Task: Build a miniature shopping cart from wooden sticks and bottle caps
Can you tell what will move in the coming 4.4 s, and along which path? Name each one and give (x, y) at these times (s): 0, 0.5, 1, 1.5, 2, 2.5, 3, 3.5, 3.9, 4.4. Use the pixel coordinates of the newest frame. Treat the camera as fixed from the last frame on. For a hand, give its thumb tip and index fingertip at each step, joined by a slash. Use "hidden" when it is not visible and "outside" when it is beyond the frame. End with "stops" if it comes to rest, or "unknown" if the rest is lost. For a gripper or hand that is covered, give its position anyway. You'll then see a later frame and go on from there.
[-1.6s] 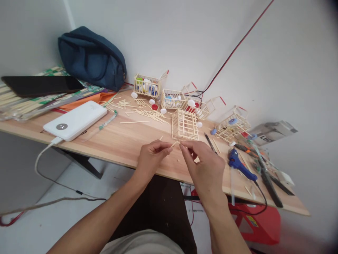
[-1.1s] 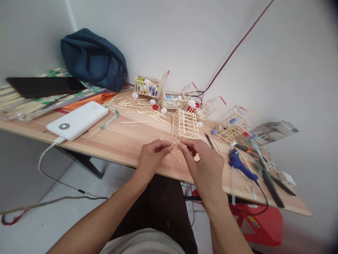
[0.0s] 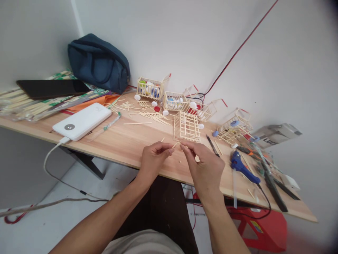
V-shaped glued stick piece: (177, 143) (177, 143) (177, 142) (177, 142) (178, 142) (176, 137) (175, 148) (178, 154) stops
left hand: (174, 149)/(175, 148) (175, 148)/(175, 145) (175, 148)/(174, 146) (175, 149)/(174, 148) (176, 149)/(175, 147) (174, 142)/(173, 144) (171, 153)/(172, 153) (174, 155)/(172, 159) stops
right hand: (184, 147)/(181, 145) (185, 145)/(184, 142) (187, 145)/(184, 142) (186, 145)/(183, 143) (186, 144)/(184, 143) (184, 138)/(182, 138) (183, 150)/(180, 149) (186, 157)/(183, 155) (184, 157)/(182, 156) (184, 157)/(182, 158)

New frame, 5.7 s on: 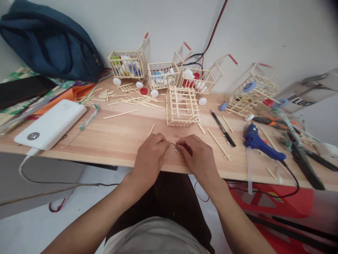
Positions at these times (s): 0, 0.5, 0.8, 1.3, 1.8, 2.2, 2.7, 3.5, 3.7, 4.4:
short wooden stick: (152, 130) (152, 130) (152, 130) (152, 130) (152, 130) (152, 130) (152, 130) hidden hidden (142, 127)
short wooden stick: hidden hidden hidden hidden hidden hidden (154, 140) (158, 139) (154, 134) (146, 138)
left hand: (169, 146)/(171, 150) (169, 146)/(171, 150) (168, 144)/(170, 144) (166, 149)/(168, 150) (167, 149)/(168, 153) (167, 147)/(168, 152) (147, 132)/(147, 134) (155, 138)/(153, 141) (148, 135)/(150, 139) (135, 129)/(137, 130)
right hand: (180, 146)/(177, 147) (180, 145)/(176, 148) (182, 145)/(181, 141) (177, 146)/(174, 144) (179, 144)/(174, 146) (179, 144)/(175, 143) (247, 141)/(240, 138) (241, 147)/(234, 146) (240, 148)/(232, 147) (276, 155)/(277, 151)

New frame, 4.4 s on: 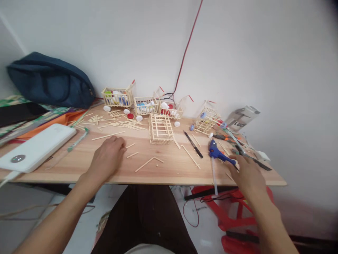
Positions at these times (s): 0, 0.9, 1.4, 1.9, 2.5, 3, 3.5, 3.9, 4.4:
blue hot glue gun: (218, 154) (218, 154) (229, 148) (220, 155) (188, 164) (178, 165) (176, 165) (178, 165) (179, 164)
short wooden stick: (130, 146) (130, 143) (120, 137) (140, 145) (153, 151) (151, 153) stops
left hand: (124, 147)/(125, 149) (124, 144)/(124, 148) (119, 142)/(121, 143) (138, 150)/(137, 154) (148, 154)/(151, 157) (147, 154)/(149, 156) stops
right hand: (229, 162)/(230, 159) (225, 160)/(226, 158) (228, 153)/(233, 150) (216, 160)/(210, 161) (200, 168)/(187, 179) (193, 169)/(182, 184) (190, 169)/(182, 186) (188, 170)/(184, 191) (187, 171)/(187, 193)

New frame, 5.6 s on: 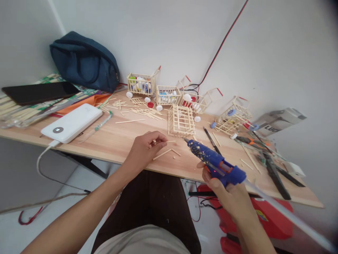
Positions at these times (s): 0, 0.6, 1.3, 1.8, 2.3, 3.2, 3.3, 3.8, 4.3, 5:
blue hot glue gun: (217, 164) (261, 152) (243, 160) (246, 158) stops
short wooden stick: (171, 142) (166, 132) (151, 127) (147, 128) (145, 129) (172, 140) stops
short wooden stick: hidden hidden (151, 143) (151, 143) (161, 142) (184, 141) (185, 141) (183, 142) (181, 143) (181, 142)
left hand: (166, 143)/(167, 145) (164, 135)/(163, 134) (152, 130)/(150, 128) (146, 131)/(145, 130) (143, 131)/(143, 131) (167, 142)/(169, 143) stops
right hand: (205, 174)/(201, 169) (248, 154)/(252, 150) (246, 164)/(245, 157) (229, 151)/(225, 147) (152, 142)/(150, 145) (188, 145)/(186, 145) (191, 146)/(188, 147) (190, 147)/(187, 150) (188, 148)/(185, 151) (187, 147)/(184, 150)

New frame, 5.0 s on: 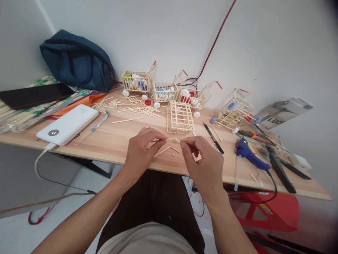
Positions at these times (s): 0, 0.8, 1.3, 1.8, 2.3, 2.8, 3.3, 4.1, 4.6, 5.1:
left hand: (165, 140)/(168, 141) (164, 140)/(167, 142) (163, 141)/(166, 142) (163, 141)/(165, 143) (163, 141)/(166, 144) (162, 141)/(165, 145) (159, 141)/(162, 143) (165, 144)/(168, 146) (167, 145)/(167, 149) (170, 144)/(169, 149)
right hand: (185, 144)/(182, 148) (183, 145)/(181, 148) (182, 145)/(180, 148) (182, 145)/(180, 149) (182, 145)/(180, 150) (180, 145)/(179, 150) (177, 145)/(179, 138) (180, 145)/(177, 146) stops

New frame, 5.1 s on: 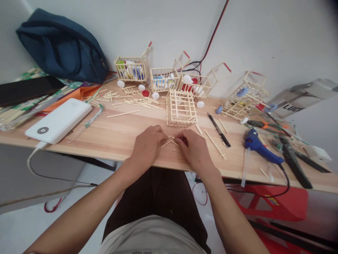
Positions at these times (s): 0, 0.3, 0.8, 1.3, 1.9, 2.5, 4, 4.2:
right hand: (178, 139)/(177, 142) (177, 139)/(177, 141) (178, 138)/(177, 141) (178, 138)/(177, 141) (184, 144)/(182, 144) (184, 143)/(182, 145) (186, 141)/(185, 144) (187, 140)/(186, 144)

